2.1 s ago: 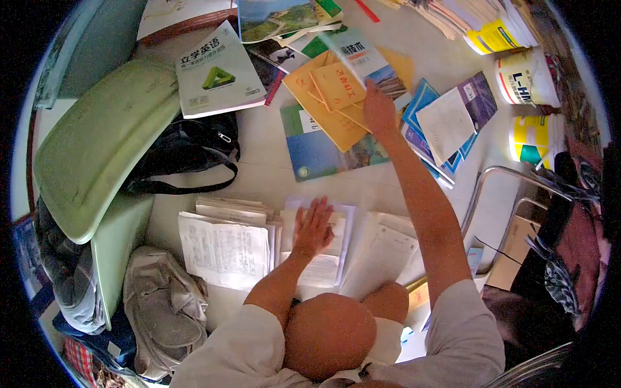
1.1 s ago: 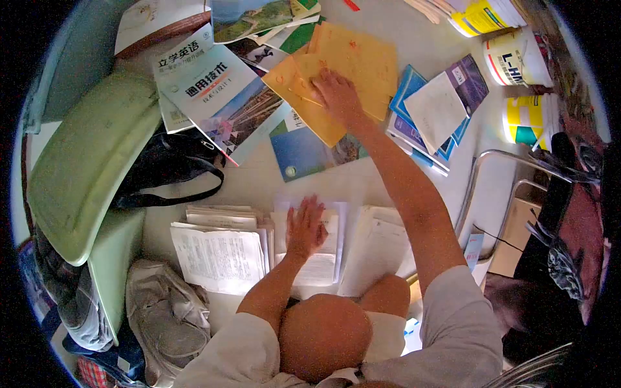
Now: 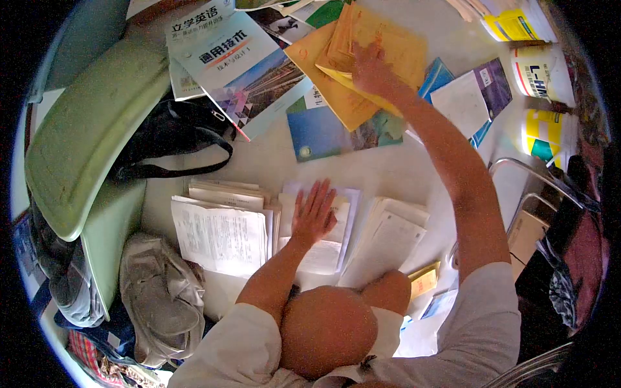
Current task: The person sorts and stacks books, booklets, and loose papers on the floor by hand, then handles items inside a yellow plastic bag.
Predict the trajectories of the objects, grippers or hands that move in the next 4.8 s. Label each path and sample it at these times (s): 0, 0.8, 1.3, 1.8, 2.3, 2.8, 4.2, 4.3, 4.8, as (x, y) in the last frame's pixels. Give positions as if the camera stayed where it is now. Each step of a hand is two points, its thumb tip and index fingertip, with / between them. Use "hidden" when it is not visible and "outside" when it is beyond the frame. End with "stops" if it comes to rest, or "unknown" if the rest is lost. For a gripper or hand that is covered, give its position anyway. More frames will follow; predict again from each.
fanned bunch of yellow exercise books: (361, 66) (383, 46) (335, 135) (316, 183) (366, 292) stops
folded white printed sheet: hidden (329, 55) (329, 55) (329, 55) (332, 49) (403, 138) (438, 290) (419, 296) (376, 328)
left hand: (330, 214)/(332, 192) (330, 215)/(331, 192) (330, 215)/(330, 193) (309, 209)/(320, 192) (301, 202)/(319, 191) (334, 211)/(328, 192) (343, 234)/(336, 217) (353, 283)/(354, 268) (363, 321)/(366, 307)
right hand: (347, 84)/(358, 43) (355, 55)/(356, 40) (340, 188)/(327, 164) (339, 190)/(334, 172) (337, 55)/(358, 35) (410, 146)/(408, 142) (432, 270)/(426, 269) (423, 275)/(419, 271) (399, 317)/(396, 307)

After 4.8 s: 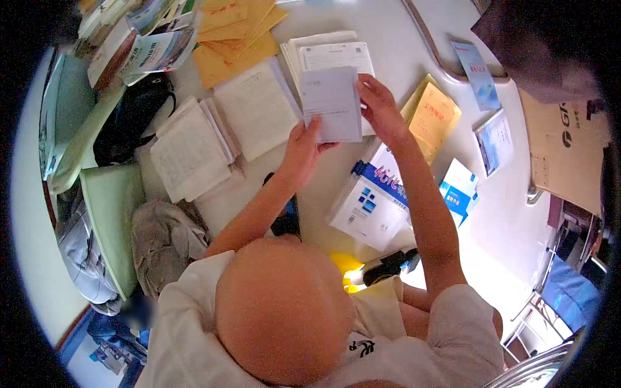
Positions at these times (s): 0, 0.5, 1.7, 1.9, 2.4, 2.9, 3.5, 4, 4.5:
folded white printed sheet: (331, 104) (324, 106) (319, 113) (318, 113) (324, 127) (324, 126) (363, 110) (338, 121) (343, 142)
left hand: (319, 116)/(327, 113) (305, 117)/(322, 116) (294, 107)/(285, 104) (302, 110)/(296, 104) (312, 121)/(305, 115) (313, 124)/(306, 113) (295, 99)/(329, 109) (330, 123)/(324, 112) (326, 133)/(325, 123)
right hand: (358, 83)/(350, 81) (349, 101)/(344, 90) (337, 115)/(335, 106) (336, 117)/(336, 104) (339, 107)/(342, 82) (346, 109)/(342, 99) (389, 98)/(387, 92) (354, 123)/(344, 117) (402, 83)/(402, 80)

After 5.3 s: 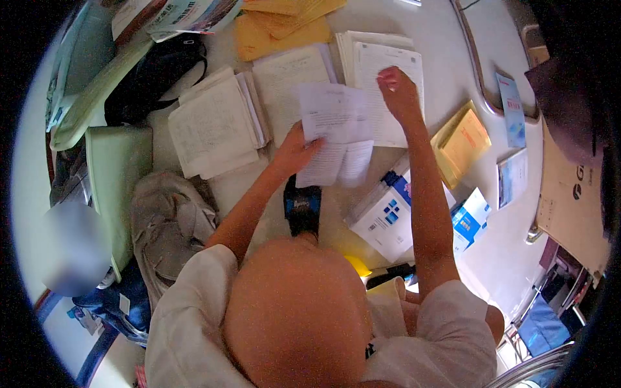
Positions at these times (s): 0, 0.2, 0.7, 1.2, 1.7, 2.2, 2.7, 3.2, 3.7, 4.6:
folded white printed sheet: (335, 132) (341, 138) (334, 139) (341, 166) (347, 174) (344, 179) (351, 192) (342, 160) stops
cream printed exam paper: (289, 82) (292, 88) (286, 89) (306, 92) (302, 102) (303, 105) (307, 122) (298, 107) (304, 104) (295, 110)
left hand: (321, 141)/(323, 128) (324, 136)/(325, 121) (313, 151)/(313, 140) (314, 188)/(316, 174) (319, 197)/(322, 184) (317, 202)/(320, 189) (312, 210)/(315, 196) (316, 167)/(323, 142) (322, 165)/(329, 145) (322, 166)/(328, 144)
right hand: (377, 79)/(380, 76) (325, 68)/(328, 63) (328, 79)/(328, 75) (344, 90)/(343, 85) (342, 97)/(338, 93) (339, 103)/(332, 96) (334, 113)/(334, 104) (336, 108)/(334, 101) (333, 103)/(332, 93) (320, 110)/(319, 98)

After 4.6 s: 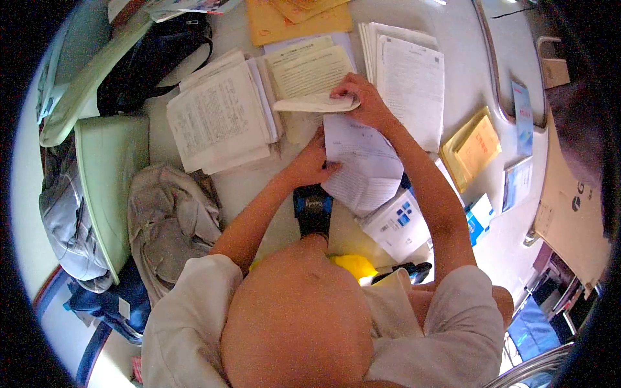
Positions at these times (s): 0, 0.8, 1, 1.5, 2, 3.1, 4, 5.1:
folded white printed sheet: (361, 163) (360, 162) (362, 169) (389, 114) (347, 115) (304, 46) (304, 34) hidden
cream printed exam paper: (312, 104) (311, 99) (318, 118) (546, 79) (395, 128) (320, 93) (319, 94) hidden
stack of cream and white papers: (310, 81) (310, 81) (310, 81) (310, 81) (310, 81) (310, 81) (315, 86) (337, 77)
left hand: (340, 166)/(348, 143) (339, 165)/(347, 140) (339, 168)/(344, 143) (354, 147)/(360, 138) (356, 126)/(360, 112) (319, 124)/(311, 99) (319, 124)/(309, 99) (308, 95)/(296, 82)
right hand: (340, 106)/(341, 93) (343, 96)/(345, 85) (349, 110)/(353, 102) (568, 111)/(581, 108) (420, 116)/(430, 107) (328, 86)/(349, 63) (329, 87)/(347, 71) (347, 103)/(357, 88)

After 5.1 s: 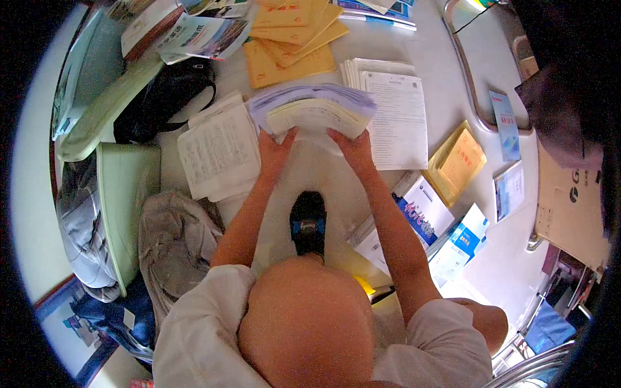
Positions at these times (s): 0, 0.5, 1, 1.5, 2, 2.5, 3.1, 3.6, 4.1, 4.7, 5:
stack of cream and white papers: (312, 112) (314, 113) (315, 131) (314, 131) (313, 136) (323, 141) (318, 138) stops
white workbook with blue band: (412, 213) (412, 213) (412, 213) (412, 213) (412, 213) (412, 213) (412, 213) (412, 213) (410, 229) (400, 225) (397, 226)
left hand: (295, 129)/(285, 119) (297, 133)/(285, 121) (304, 147)/(295, 139) (300, 150)/(285, 139) (303, 160)/(291, 149) (301, 163)/(287, 148) (407, 179)/(410, 168) (406, 247)/(396, 215) (403, 237)/(388, 220) (280, 60)/(251, 69) (265, 44)/(253, 59)
right hand: (328, 133)/(336, 120) (329, 132)/(335, 119) (328, 132)/(345, 118) (336, 141)/(340, 137) (331, 144)/(338, 136) (431, 163)/(430, 157) (464, 198)/(461, 194) (462, 204)/(460, 200) (431, 212)/(432, 193) (435, 217)/(439, 194) (437, 220)/(442, 199)

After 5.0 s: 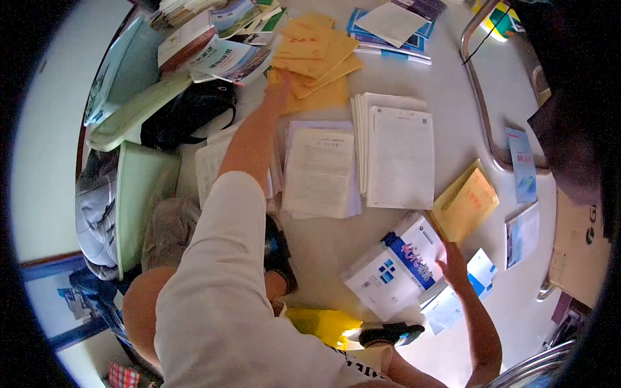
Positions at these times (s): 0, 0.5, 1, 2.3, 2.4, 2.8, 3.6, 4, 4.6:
fanned bunch of yellow exercise books: (312, 66) (317, 59) (309, 66) (312, 14) (348, 20) (479, 270) (399, 287) (384, 298) (437, 289)
neat pile of yellow notebooks: (466, 202) (466, 202) (466, 202) (516, 239) (520, 262) (520, 332) (459, 261) (421, 287) (421, 310)
left hand: (282, 74)/(272, 87) (297, 57)/(281, 55) (297, 54)/(287, 44) outside outside (472, 253)/(497, 181) (419, 264)/(416, 241) (413, 273)/(413, 259) (415, 309)/(426, 291)
right hand: (437, 264)/(445, 242) (438, 264)/(445, 242) (455, 241)/(462, 229) (532, 247)/(541, 228) (538, 271)/(547, 254) (528, 335)/(539, 326) (435, 278)/(431, 274) (433, 282)/(457, 266) (486, 313)/(482, 293)

